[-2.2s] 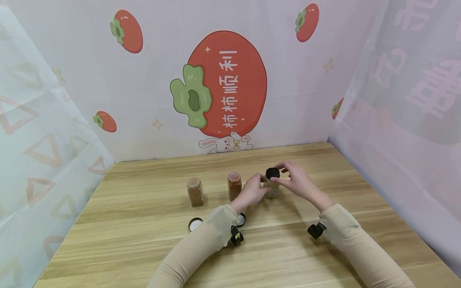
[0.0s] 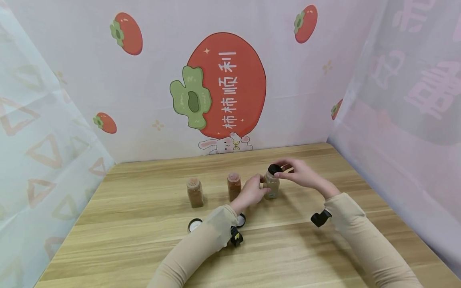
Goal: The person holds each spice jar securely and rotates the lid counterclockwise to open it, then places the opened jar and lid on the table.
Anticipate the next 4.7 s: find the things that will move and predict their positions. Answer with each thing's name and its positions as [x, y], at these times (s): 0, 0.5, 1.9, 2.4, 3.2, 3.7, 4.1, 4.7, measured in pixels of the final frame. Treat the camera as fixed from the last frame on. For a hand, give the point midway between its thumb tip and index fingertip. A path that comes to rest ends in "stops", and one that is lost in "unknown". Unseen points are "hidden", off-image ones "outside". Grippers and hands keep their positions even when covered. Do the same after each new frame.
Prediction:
black spice jar lid: [275, 170] [277, 167] [285, 171] [287, 174] [288, 177] [288, 179] [289, 183] [289, 189]
right hand: [275, 171] [277, 168] [285, 172] [286, 174] [288, 177] [287, 180] [288, 185] [289, 191]

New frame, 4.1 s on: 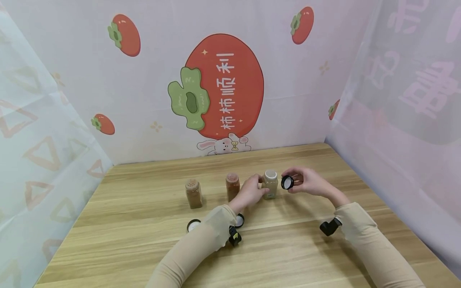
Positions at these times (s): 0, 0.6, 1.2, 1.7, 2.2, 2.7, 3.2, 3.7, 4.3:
black spice jar lid: [287, 182] [287, 189] [285, 194] [283, 198] [280, 203] [278, 206] [276, 209] [275, 212] [275, 214]
right hand: [286, 184] [287, 191] [285, 195] [283, 200] [281, 206] [279, 210] [277, 212] [275, 214] [274, 217]

